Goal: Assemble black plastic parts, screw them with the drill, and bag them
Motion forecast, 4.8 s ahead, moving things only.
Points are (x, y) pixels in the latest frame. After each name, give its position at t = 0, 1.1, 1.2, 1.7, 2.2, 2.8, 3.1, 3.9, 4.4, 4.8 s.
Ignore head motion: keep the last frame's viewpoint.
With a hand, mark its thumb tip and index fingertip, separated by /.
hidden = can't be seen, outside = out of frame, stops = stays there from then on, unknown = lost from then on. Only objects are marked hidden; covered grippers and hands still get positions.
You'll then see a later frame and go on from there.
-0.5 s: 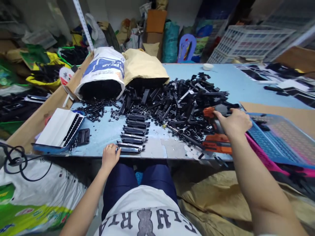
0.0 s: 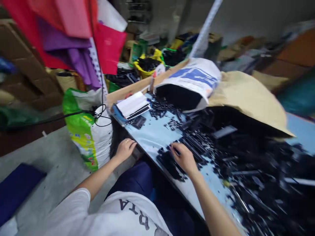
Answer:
green and white woven sack: (90, 130) (89, 128) (90, 128) (90, 131) (93, 133) (95, 142) (93, 144) (93, 150) (95, 147) (94, 142)
left hand: (134, 144)/(134, 144) (80, 130)/(74, 136) (82, 128)/(77, 135) (84, 124)/(81, 132) (94, 134)/(88, 142) (76, 131)/(77, 131) (52, 119)/(51, 125) unknown
right hand: (172, 150)/(168, 147) (95, 133)/(98, 130) (96, 131)/(100, 133) (98, 129)/(107, 134) (105, 137)/(113, 140) (111, 119)/(110, 120) (124, 114)/(121, 112) (110, 138)/(111, 138) (113, 140)/(112, 138) (155, 151)/(155, 147)

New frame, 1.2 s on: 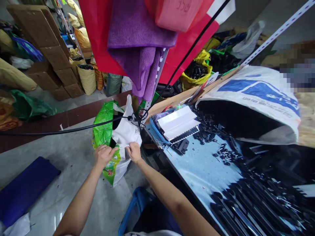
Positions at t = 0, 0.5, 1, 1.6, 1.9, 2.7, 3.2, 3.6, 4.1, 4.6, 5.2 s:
green and white woven sack: (117, 141) (119, 147) (123, 151) (124, 162) (124, 168) (124, 173) (124, 169) (125, 164) (122, 157) stops
batch of assembled black plastic stands: (251, 208) (251, 208) (251, 208) (251, 208) (251, 208) (251, 208) (251, 208) (251, 208) (251, 208) (244, 207) (240, 223)
left hand: (116, 148)/(109, 156) (121, 146)/(117, 158) (138, 168)/(129, 177) (111, 154)/(110, 153) (89, 144)/(84, 146) unknown
right hand: (126, 147)/(129, 149) (133, 151)/(142, 156) (145, 167)/(152, 170) (153, 142)/(151, 142) (175, 141)/(169, 135) (160, 179)/(160, 178) (167, 186)/(164, 180) (240, 225)/(236, 214) outside/(306, 231) (299, 223)/(290, 211) (276, 233)/(257, 211)

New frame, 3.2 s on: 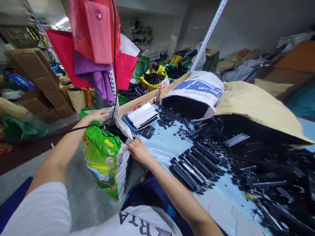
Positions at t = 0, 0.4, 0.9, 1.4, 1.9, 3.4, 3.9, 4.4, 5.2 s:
green and white woven sack: (107, 157) (107, 153) (105, 148) stops
batch of assembled black plastic stands: (197, 167) (197, 167) (197, 167) (196, 165) (190, 173) (104, 130) (105, 128) hidden hidden
left hand: (108, 114)/(106, 116) (94, 127)/(95, 121) (134, 156)/(128, 152) (194, 192)/(188, 190) (181, 176)/(179, 179) unknown
right hand: (128, 150)/(127, 148) (171, 160)/(170, 156) (212, 161)/(211, 158) (219, 160)/(215, 156) (200, 166)/(198, 161) (105, 138)/(108, 136) (105, 139)/(106, 134) (144, 139)/(147, 136) unknown

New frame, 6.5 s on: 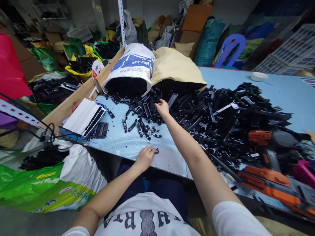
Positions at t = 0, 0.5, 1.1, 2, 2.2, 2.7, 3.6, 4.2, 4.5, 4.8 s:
slotted black plastic plate: hidden (152, 106) (174, 158) (167, 154) (166, 150) (169, 154) (181, 164) outside outside (238, 149)
narrow black plastic hinge arm: (156, 151) (156, 151) (156, 150) (162, 149) (162, 146) (159, 155) (166, 171) hidden hidden hidden
left hand: (152, 154)/(156, 149) (153, 153)/(156, 150) (153, 154)/(156, 149) (161, 151)/(162, 143) (161, 150)/(164, 143) (162, 153)/(162, 157) (167, 173)/(162, 172) (160, 161)/(160, 152) (148, 145)/(148, 140) (140, 130)/(136, 130)
right hand: (156, 104)/(159, 101) (153, 103)/(155, 101) (182, 157)/(177, 153) (166, 154)/(164, 142) (164, 154)/(163, 141) (170, 153)/(167, 141) (174, 172)/(174, 162) outside unknown

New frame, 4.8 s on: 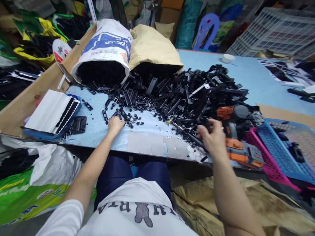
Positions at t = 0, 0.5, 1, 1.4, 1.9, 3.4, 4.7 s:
slotted black plastic plate: (207, 126) (148, 130) (151, 134) (148, 140) (146, 132) (148, 147) (149, 144)
narrow black plastic hinge arm: (117, 116) (137, 130) (141, 136) (140, 136) (141, 132) (142, 139) (139, 141)
left hand: (122, 120)/(118, 121) (136, 136)/(135, 138) (141, 139)/(139, 133) (140, 136)/(141, 130) (141, 135)/(143, 127) (141, 142)/(144, 137) (150, 148)/(147, 138)
right hand: (198, 126)/(206, 122) (139, 127)/(144, 121) (142, 134)/(148, 126) (148, 128)/(145, 131) (146, 137)/(144, 125) (154, 149)/(151, 144) (156, 147)/(157, 143)

